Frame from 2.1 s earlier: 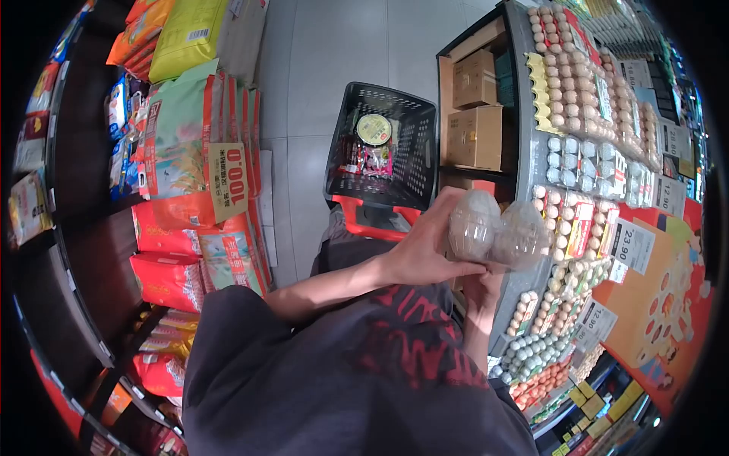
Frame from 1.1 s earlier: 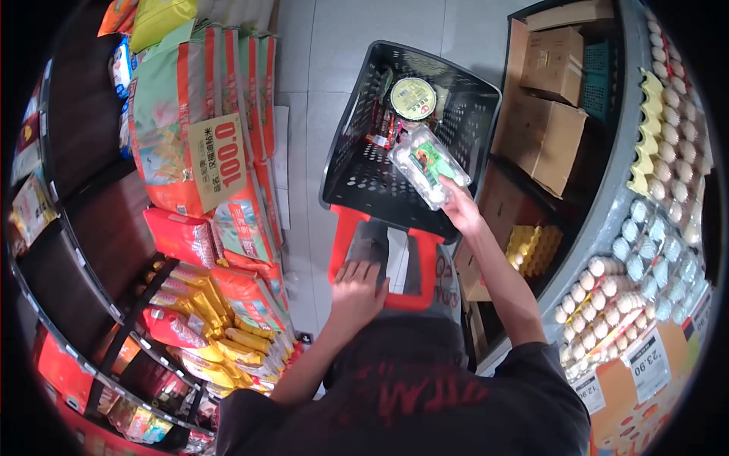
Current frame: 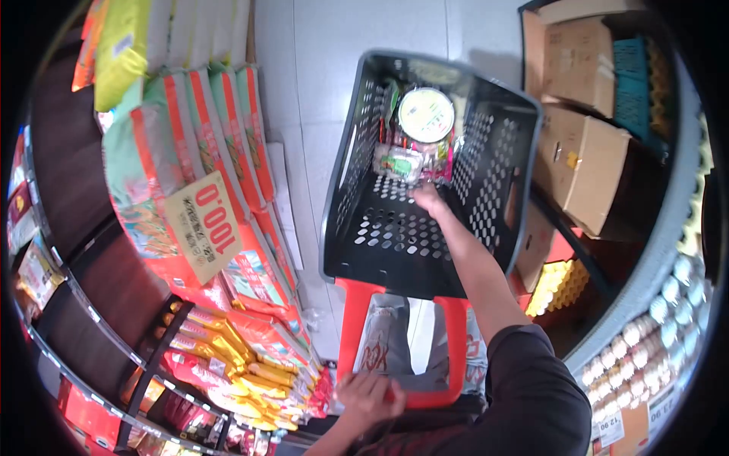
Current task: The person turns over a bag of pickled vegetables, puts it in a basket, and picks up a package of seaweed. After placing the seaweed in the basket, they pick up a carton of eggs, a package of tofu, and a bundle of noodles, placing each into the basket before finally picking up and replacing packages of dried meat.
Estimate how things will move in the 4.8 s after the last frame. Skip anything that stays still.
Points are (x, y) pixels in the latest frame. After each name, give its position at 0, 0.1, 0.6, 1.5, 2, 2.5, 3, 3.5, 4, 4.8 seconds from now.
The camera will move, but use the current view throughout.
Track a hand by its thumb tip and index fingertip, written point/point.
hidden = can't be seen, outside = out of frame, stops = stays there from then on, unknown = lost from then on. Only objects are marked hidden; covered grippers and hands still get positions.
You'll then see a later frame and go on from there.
black shopping basket with red handle: (426, 188) (437, 186) (502, 56) hidden hidden hidden hidden hidden hidden hidden
left hand: (388, 382)/(382, 392) (393, 381)/(387, 389) (505, 294)/(470, 294) unknown
right hand: (407, 193)/(413, 182) (416, 206)/(419, 194) (535, 399)/(545, 373) unknown

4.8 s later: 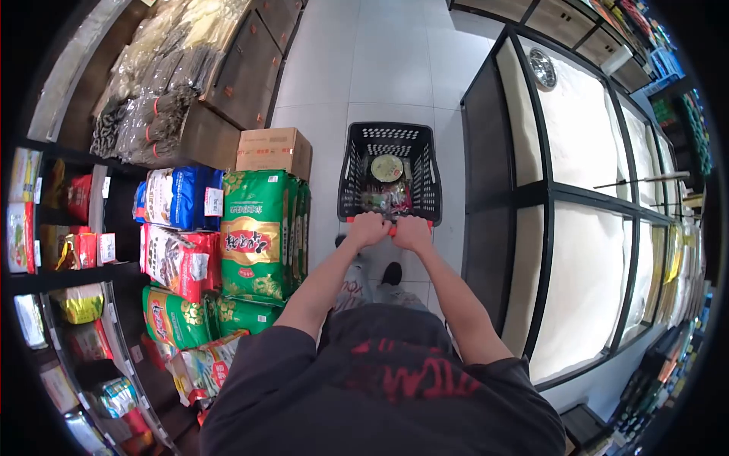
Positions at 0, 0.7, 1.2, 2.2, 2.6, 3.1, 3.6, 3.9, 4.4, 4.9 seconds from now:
black shopping basket with red handle: (390, 174) (375, 66) (382, 19) outside outside outside outside outside outside (351, 15)
round seaweed pack with yellow label: (387, 169) (387, 169) (387, 169) (387, 169) (387, 169) (387, 169) (387, 169) (387, 169) (387, 169) (360, 19)
left hand: (388, 222)/(377, 227) (390, 94)/(383, 106) (391, 36)/(384, 45) outside outside outside outside outside outside outside
right hand: (399, 234)/(404, 231) (397, 104)/(403, 106) (401, 44)/(404, 45) outside outside outside (322, 3)/(323, 5) outside (364, 6)/(364, 7) (368, 37)/(375, 39)

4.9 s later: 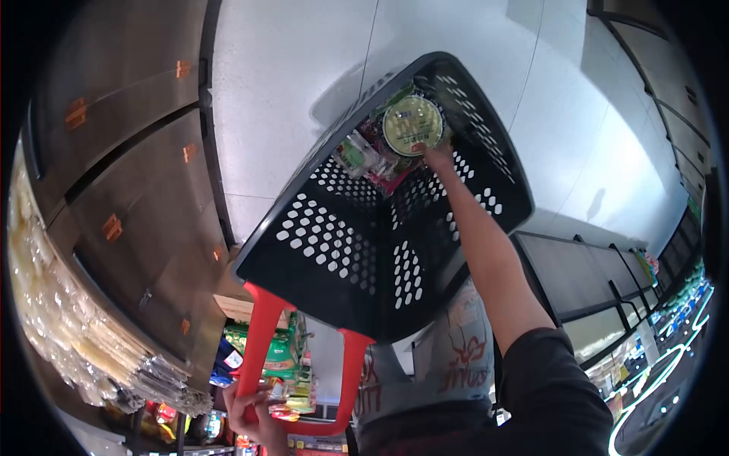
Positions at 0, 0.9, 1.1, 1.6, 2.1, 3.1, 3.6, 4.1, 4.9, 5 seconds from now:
black shopping basket with red handle: (387, 211) (399, 202) (399, 201) (392, 194) (393, 193) (391, 203) (378, 287) (372, 329) stops
round seaweed pack with yellow label: (412, 124) (388, 191) (391, 193) (395, 186) stops
pale yellow flat noodle pack: hidden (425, 118) (425, 118) (425, 118) (425, 118) (430, 135) (446, 220) outside (110, 401) (99, 384)
pink dried food pouch: (393, 177) (393, 177) (393, 177) (392, 138) (394, 145) (399, 157) hidden hidden hidden hidden
left hand: (258, 397)/(261, 396) (260, 395)/(261, 395) (261, 395)/(264, 394) (263, 394)/(266, 391) (258, 396)/(261, 396) (257, 393)/(254, 390) (267, 417)/(260, 415) outside (126, 424)/(119, 414) (113, 410)/(107, 399)
right hand: (415, 145)/(431, 133) (411, 179)/(411, 166) (406, 176)/(408, 168) (404, 146)/(415, 138) (389, 177)/(396, 173) (433, 145)/(427, 146) (481, 250)/(468, 226) outside (108, 424)/(104, 412) (92, 403)/(88, 389)

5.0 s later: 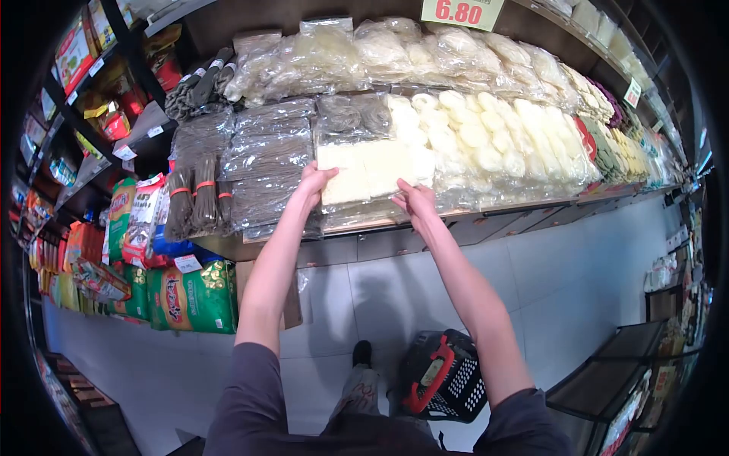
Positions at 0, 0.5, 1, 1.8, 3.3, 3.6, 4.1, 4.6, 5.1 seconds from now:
black shopping basket with red handle: (444, 376) (444, 376) (466, 375) (443, 377) (444, 374) (453, 377) (460, 386) (427, 348) (427, 348)
brown noodle pack in clear plastic: hidden hidden hidden hidden (472, 368) (498, 371) (551, 404) (444, 415) (360, 353)
left hand: (341, 169)/(339, 159) (343, 194)/(342, 165) (463, 390)/(465, 362) (444, 383)/(447, 376) (450, 383)/(453, 380) (451, 385)/(457, 382) (475, 395)/(487, 380) (395, 386)/(407, 354) (338, 337)/(341, 308)
right hand: (401, 181)/(404, 185) (407, 207)/(421, 190) (486, 396)/(487, 393) (455, 376)/(452, 377) (457, 378)/(464, 377) (481, 385)/(487, 386) (542, 426)/(547, 423) (492, 427)/(503, 401) (427, 352)/(433, 329)

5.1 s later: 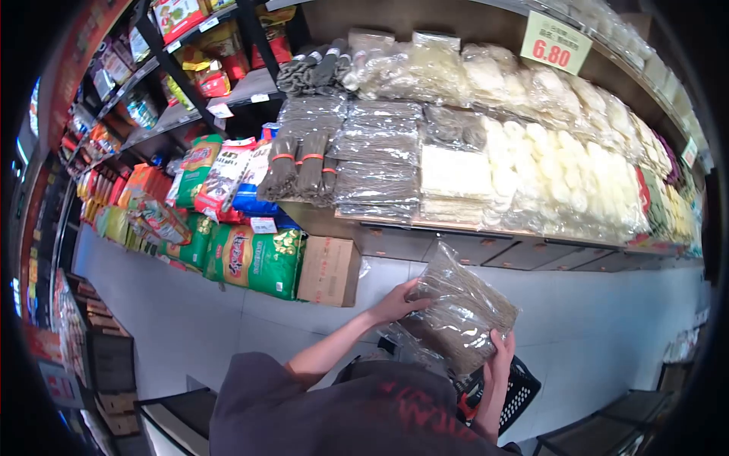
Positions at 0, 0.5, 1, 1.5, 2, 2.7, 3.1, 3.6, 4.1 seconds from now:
black shopping basket with red handle: (510, 393) (510, 393) (510, 393) (510, 393) (535, 423) outside outside outside hidden
brown noodle pack in clear plastic: (453, 313) (410, 179) (374, 106) (447, 142) hidden hidden hidden hidden hidden
left hand: (430, 304)/(434, 282) (390, 191)/(371, 174) (361, 123)/(346, 112) (475, 236)/(487, 233) (500, 392)/(507, 396) (553, 430)/(554, 428) outside outside outside
right hand: (494, 331)/(500, 314) (451, 189)/(452, 185) (407, 134)/(415, 122) (488, 379)/(500, 379) (479, 408)/(478, 410) (536, 442)/(533, 443) outside outside outside

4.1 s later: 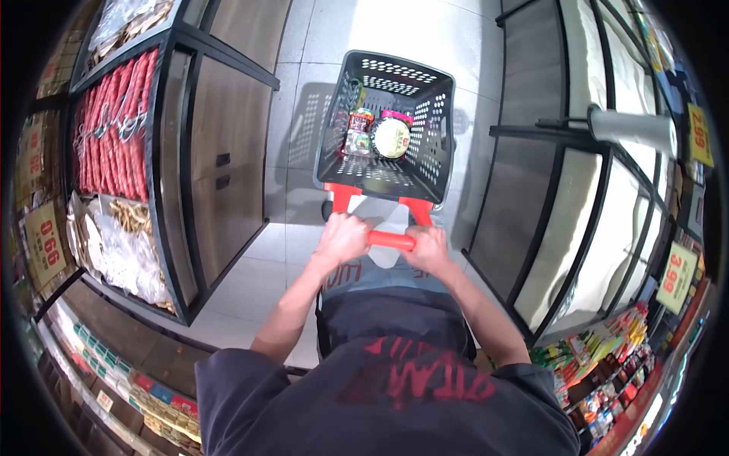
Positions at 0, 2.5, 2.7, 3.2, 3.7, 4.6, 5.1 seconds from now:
black shopping basket with red handle: (387, 132) hidden (397, 77) (405, 64) (425, 10) (375, 13) (375, 13)
pink dried food pouch: (396, 116) hidden (406, 79) (462, 33) hidden hidden hidden
red dried meat packet: (360, 121) hidden (383, 79) (442, 6) hidden hidden hidden

